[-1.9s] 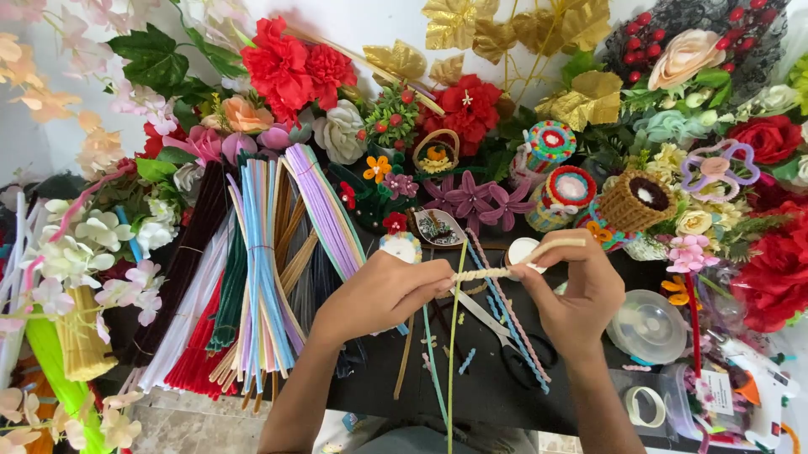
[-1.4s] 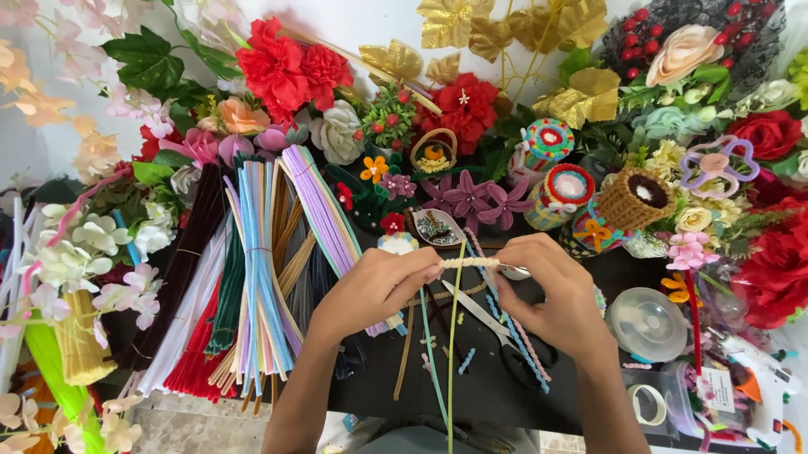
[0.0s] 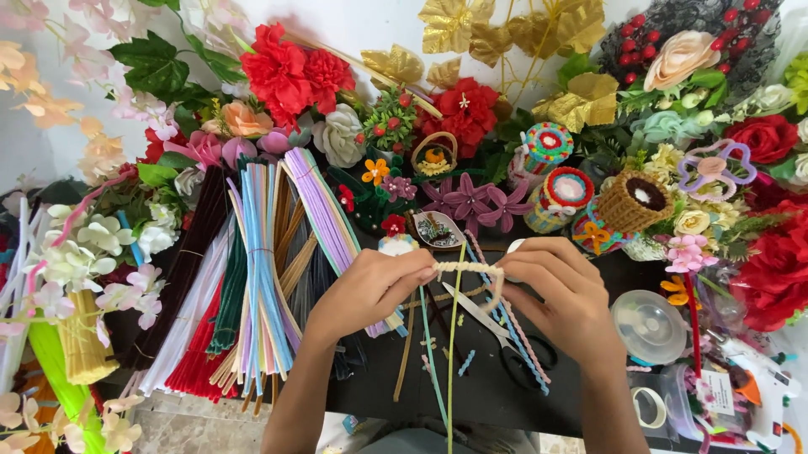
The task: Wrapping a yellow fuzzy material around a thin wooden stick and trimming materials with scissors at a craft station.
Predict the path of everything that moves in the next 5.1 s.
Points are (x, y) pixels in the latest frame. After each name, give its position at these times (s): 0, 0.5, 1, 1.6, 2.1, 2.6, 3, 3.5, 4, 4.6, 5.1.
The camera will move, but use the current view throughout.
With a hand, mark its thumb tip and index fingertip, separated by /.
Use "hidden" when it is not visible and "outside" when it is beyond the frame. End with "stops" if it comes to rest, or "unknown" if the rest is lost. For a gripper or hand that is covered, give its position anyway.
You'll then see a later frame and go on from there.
cream pipe cleaner: (480, 267) (485, 270) (475, 262) (483, 275) (477, 262) (474, 265) (472, 279) (482, 285) stops
left hand: (431, 265)/(424, 287) (435, 277)/(444, 288) (429, 262)/(421, 287) (427, 284)/(445, 287) (430, 266)/(425, 290) (422, 266)/(421, 289) (449, 279)/(468, 277) (467, 288)/(473, 288) (456, 284)/(478, 269) (458, 288)/(480, 273) (464, 290)/(456, 296)
right hand: (494, 275)/(499, 273) (519, 252)/(530, 250) (506, 277)/(499, 269) (521, 268)/(540, 263) (525, 261)/(519, 251) (504, 278)/(510, 266) (495, 281)/(492, 281) (490, 286)/(488, 279) (493, 275)/(482, 278) (499, 273)/(503, 262) (490, 292)/(491, 286)

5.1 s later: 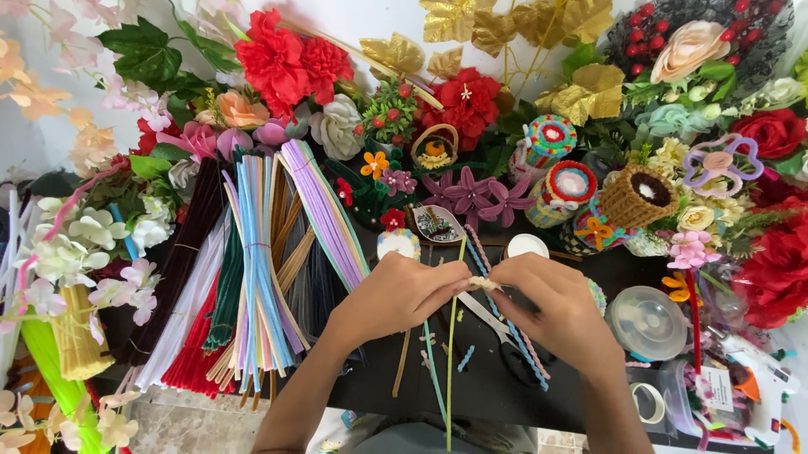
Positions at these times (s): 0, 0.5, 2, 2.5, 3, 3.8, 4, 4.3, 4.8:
cream pipe cleaner: (478, 282) (479, 289) hidden (444, 284) (496, 297) (523, 301) (542, 303) (543, 290) (547, 291)
thin metal wire: hidden hidden (325, 294) (307, 285) stops
left hand: (463, 286)/(455, 293) (462, 290)/(455, 295) (248, 289)/(246, 284) (429, 308)/(425, 339) (443, 351)/(428, 379) (454, 364)/(428, 398) (448, 385)/(418, 412) (465, 381)/(452, 413) (468, 379)/(450, 424)
right hand: (490, 289)/(491, 282) (499, 294)/(479, 298) (414, 313)/(415, 312) (473, 259)/(452, 264) (566, 236)/(552, 259) (597, 226)/(603, 240) (617, 230)/(636, 241) (631, 216)/(631, 211) (631, 219)/(619, 223)

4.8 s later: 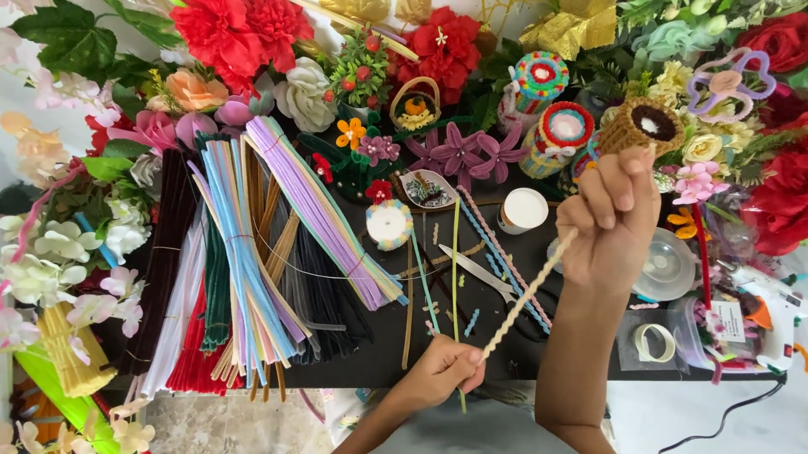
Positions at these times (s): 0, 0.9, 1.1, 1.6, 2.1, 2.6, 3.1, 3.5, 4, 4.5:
cream pipe cleaner: (557, 255) (517, 194) (530, 220) (527, 227) (506, 225) (515, 261) stops
yellow pipe cleaner: (454, 303) (454, 303) (454, 303) (454, 303) (454, 303) (454, 303) (454, 303) (459, 300) (468, 307) (538, 205)
thin metal wire: (300, 271) (300, 271) (300, 271) (300, 271) (300, 271) (300, 271) (317, 273) (333, 274) (358, 285) (402, 256)
left hand: (479, 350)/(465, 395) (483, 314)/(486, 347) (511, 332)/(509, 367) (533, 389)/(526, 418) (463, 362)/(467, 381) (423, 331)/(431, 348) (331, 275)/(331, 258) (327, 277)/(332, 267) (329, 281)/(340, 280) (342, 261)/(367, 255)
right hand: (644, 162)/(632, 168) (492, 270)/(472, 244) (513, 285)/(489, 270) (529, 276)/(504, 272) (530, 283)/(534, 271) (545, 299)/(549, 273) (520, 286)/(522, 267) (458, 235)/(464, 241) (459, 235)/(470, 240) (513, 225)/(506, 226)

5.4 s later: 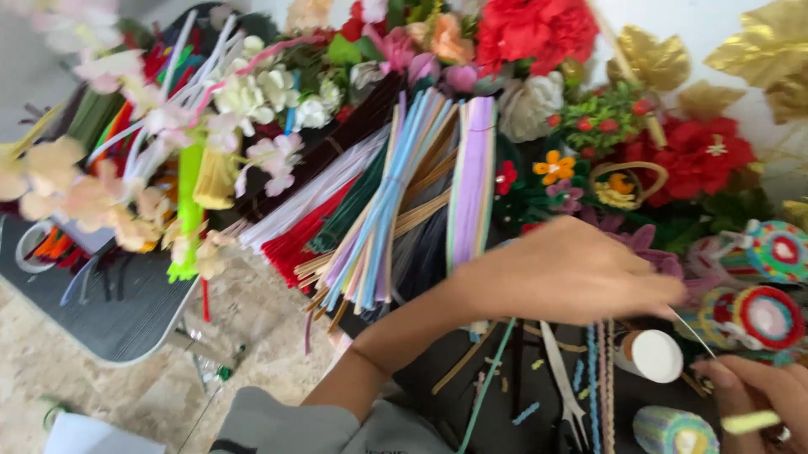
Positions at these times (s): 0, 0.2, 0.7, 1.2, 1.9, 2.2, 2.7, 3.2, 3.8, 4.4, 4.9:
yellow pipe cleaner: (751, 422) outside outside outside outside outside outside outside outside outside outside
thin metal wire: (694, 334) (712, 344) (790, 438) outside outside (803, 392) (776, 334) hidden hidden hidden hidden
left hand: (662, 312)/(654, 299) (665, 300)/(633, 301) (696, 329)/(644, 351) (679, 373)/(643, 377) (712, 356)/(676, 376) (701, 277)/(685, 294) (658, 292)/(668, 309) (699, 334)/(666, 329) (693, 344)/(661, 342) (683, 345)/(650, 337) (677, 313)/(662, 324)
right hand: (719, 363)/(704, 368) (738, 411)/(731, 400) (731, 354)/(709, 349) (722, 344)/(696, 348) (745, 347)/(715, 352) (705, 320)/(703, 320) (756, 354)/(751, 372) (793, 319)/(802, 321) (740, 340)/(728, 320) (704, 359)/(714, 348) (727, 307)/(753, 321)

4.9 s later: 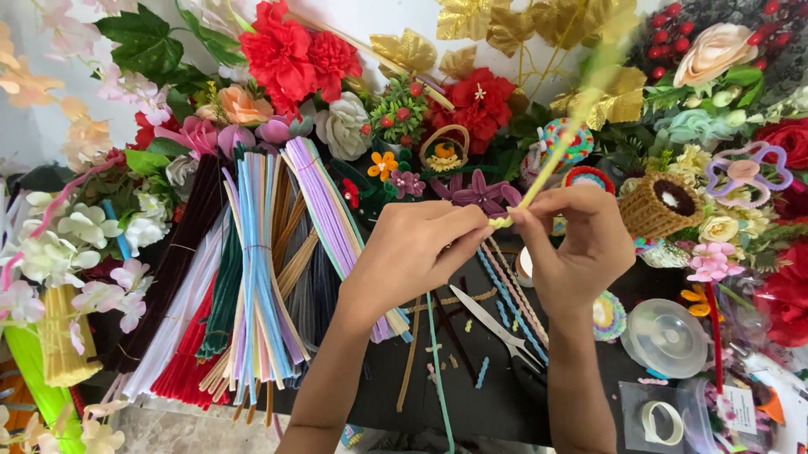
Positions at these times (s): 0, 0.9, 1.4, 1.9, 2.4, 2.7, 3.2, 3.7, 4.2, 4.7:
yellow pipe cleaner: (553, 158) (529, 312) (530, 184) (514, 241) (599, 245) (549, 165) (520, 249) (605, 225) (518, 213) (526, 269)
left hand: (482, 223)/(481, 238) (483, 237)/(481, 255) (489, 234)/(487, 249) (492, 244)/(484, 250) (488, 237)/(480, 243) (493, 242)/(483, 249) (489, 244)/(479, 253) (489, 244)/(479, 251) (485, 243)/(479, 251) (485, 251)/(479, 254)
right hand: (513, 201)/(532, 200) (504, 236)/(501, 224) (526, 201)/(539, 202) (522, 230)/(521, 234) (541, 225)/(526, 226) (545, 209)/(557, 209) (518, 236)/(526, 241) (535, 236)/(535, 229) (544, 224)/(531, 225) (520, 248)/(528, 239)

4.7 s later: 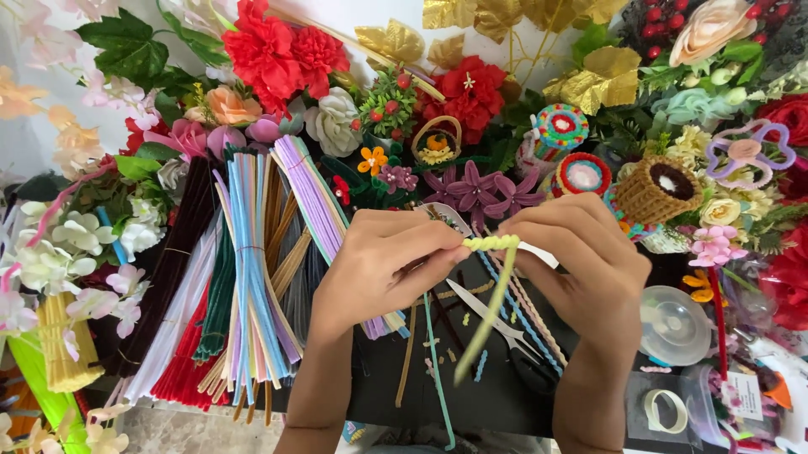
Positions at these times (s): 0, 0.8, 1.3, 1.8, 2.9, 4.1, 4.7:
yellow pipe cleaner: (508, 265) (507, 213) (520, 256) (532, 183) (576, 187) (556, 236) (499, 230)
left hand: (465, 248)/(459, 251) (464, 246)/(458, 248) (455, 241)/(450, 249) (459, 238)/(452, 248) (456, 236)/(454, 245) (446, 242)/(442, 250) (447, 241)/(443, 245)
right hand: (501, 244)/(509, 234) (531, 225)/(517, 221) (504, 245)/(502, 221) (523, 200)/(539, 203) (536, 208)/(538, 206) (542, 220)/(519, 213) (518, 237)/(506, 225)

